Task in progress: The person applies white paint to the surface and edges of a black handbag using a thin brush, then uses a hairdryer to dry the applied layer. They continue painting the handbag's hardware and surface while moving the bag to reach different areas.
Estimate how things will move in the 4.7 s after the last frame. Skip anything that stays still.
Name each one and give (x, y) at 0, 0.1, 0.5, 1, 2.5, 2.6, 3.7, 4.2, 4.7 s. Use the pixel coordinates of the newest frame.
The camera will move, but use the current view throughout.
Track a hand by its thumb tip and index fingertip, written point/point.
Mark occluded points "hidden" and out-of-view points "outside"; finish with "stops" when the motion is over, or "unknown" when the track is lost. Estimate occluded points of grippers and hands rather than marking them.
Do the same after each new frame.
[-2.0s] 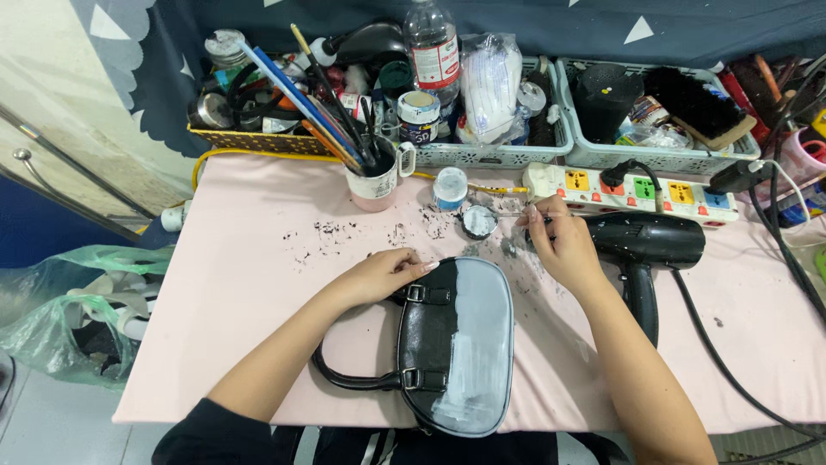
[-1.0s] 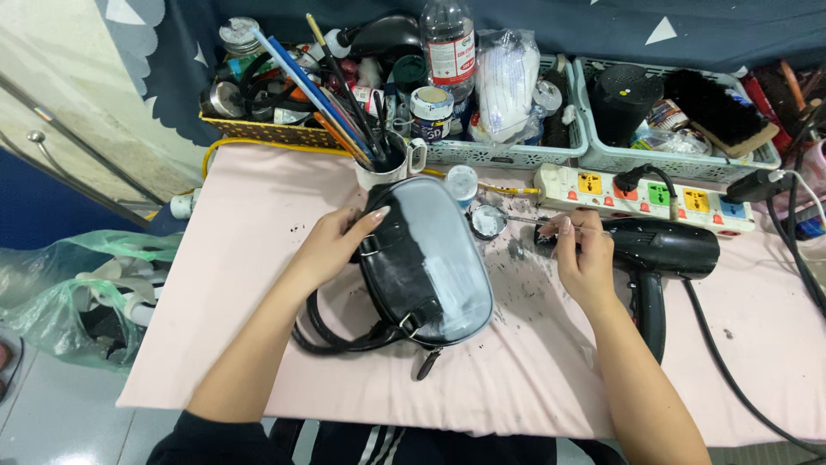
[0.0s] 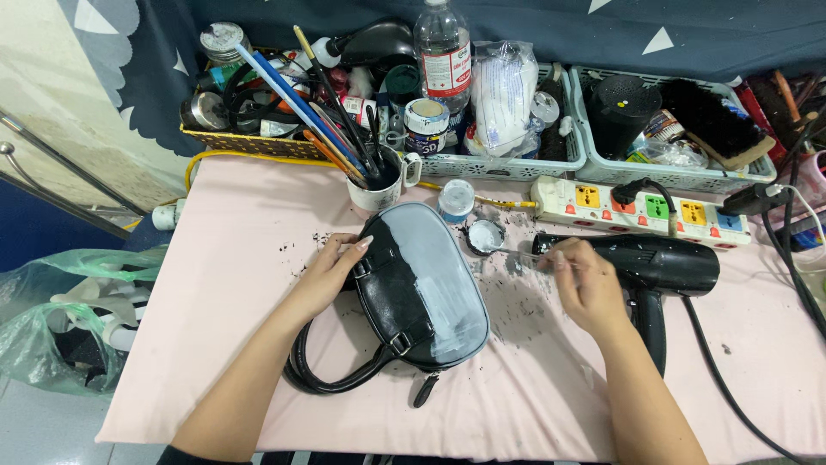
black handbag partly painted white: (419, 288) (419, 288) (422, 290) (429, 291) (442, 289) stops
thin paintbrush: (549, 258) (563, 259) (566, 239) (558, 241) (501, 302) (500, 296) stops
left hand: (361, 244)/(363, 243) (363, 246)/(363, 242) (363, 249)/(366, 235) (368, 250)/(373, 241) (391, 281)/(383, 227) stops
right hand: (557, 256)/(558, 260) (575, 250)/(573, 255) (613, 232)/(602, 236) (585, 230)/(570, 237) (498, 294)/(510, 304) (498, 285)/(511, 296) (495, 285)/(504, 293) (501, 285)/(511, 292) (502, 287)/(513, 292)

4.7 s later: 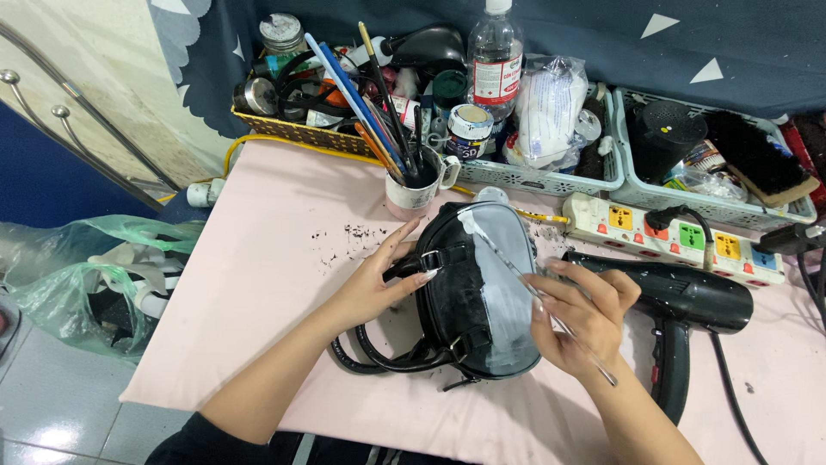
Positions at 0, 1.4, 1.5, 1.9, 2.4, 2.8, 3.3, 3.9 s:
thin paintbrush: (538, 296) (537, 294) (538, 300) (544, 302) (546, 313) (554, 318) stops
right hand: (541, 293)/(554, 298) (537, 292)/(548, 295) (538, 295)/(551, 300) (544, 295)/(556, 301) (548, 305)/(558, 310) (551, 306)/(563, 311) (555, 316)/(566, 320) (552, 308)/(565, 313)

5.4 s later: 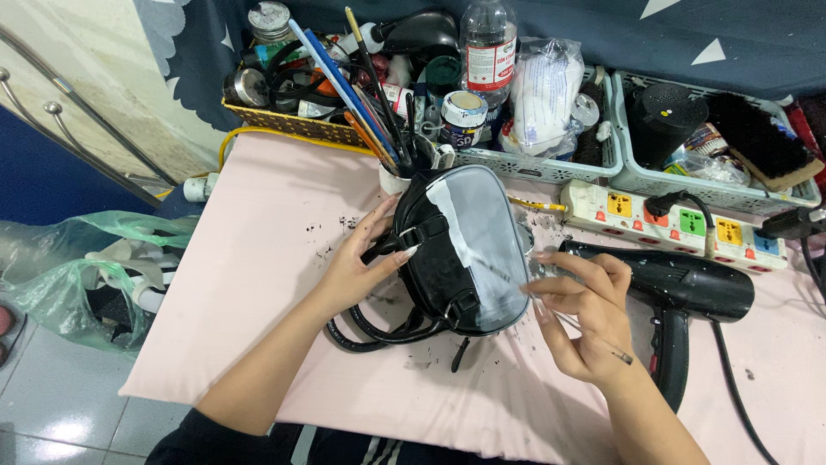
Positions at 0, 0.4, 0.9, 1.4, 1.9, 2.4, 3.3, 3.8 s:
thin paintbrush: (543, 305) (558, 318) (554, 312) (545, 305) (538, 302) (556, 321) (566, 320) (565, 317)
right hand: (542, 301)/(555, 304) (549, 305)/(562, 308) (550, 302)/(562, 305) (545, 305)/(554, 307) (536, 303)/(548, 305) (551, 316)/(558, 315) (557, 310)/(564, 312) (559, 307)/(570, 309)

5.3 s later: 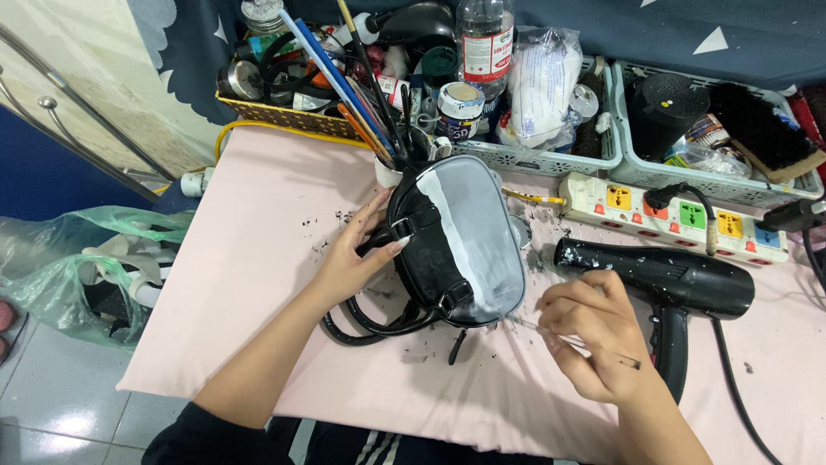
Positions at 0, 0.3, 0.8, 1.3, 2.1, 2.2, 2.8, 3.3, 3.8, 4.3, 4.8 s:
thin paintbrush: (558, 335) (567, 342) (573, 340) (574, 337) (571, 336) (574, 344) stops
right hand: (550, 332)/(561, 333) (556, 339)/(563, 335) (561, 334)/(573, 332) (565, 332)/(573, 335) (563, 332)/(570, 331) (566, 339)/(572, 339) (567, 341)/(569, 339) (554, 336)/(562, 337) (559, 340)/(565, 340) (553, 338)/(565, 339) (552, 334)/(565, 338)

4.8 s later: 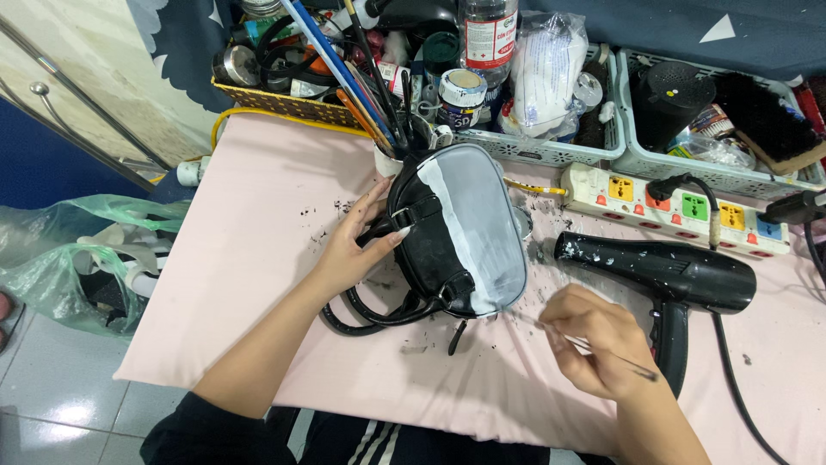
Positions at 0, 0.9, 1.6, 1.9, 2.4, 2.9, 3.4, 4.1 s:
right hand: (554, 330)/(568, 334) (555, 334)/(566, 338) (553, 339)/(561, 341) (556, 341)/(564, 343) (552, 330)/(561, 329) (547, 328)/(561, 330) (551, 327)/(560, 320) (545, 322)/(556, 316)

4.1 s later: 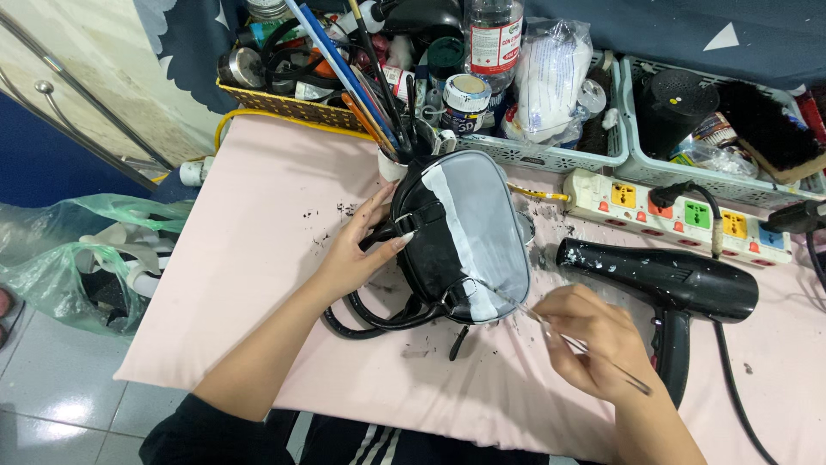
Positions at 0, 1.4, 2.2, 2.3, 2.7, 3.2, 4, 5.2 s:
thin paintbrush: (565, 336) (555, 317) (550, 322) (557, 320) (561, 333) (564, 322) (557, 328) (552, 326)
right hand: (547, 327)/(559, 321) (536, 308)/(549, 302) (538, 320)/(545, 314) (541, 312)/(549, 306) (543, 326)/(551, 324) (545, 317)/(554, 310) (545, 330)/(554, 323) (530, 317)/(540, 311)

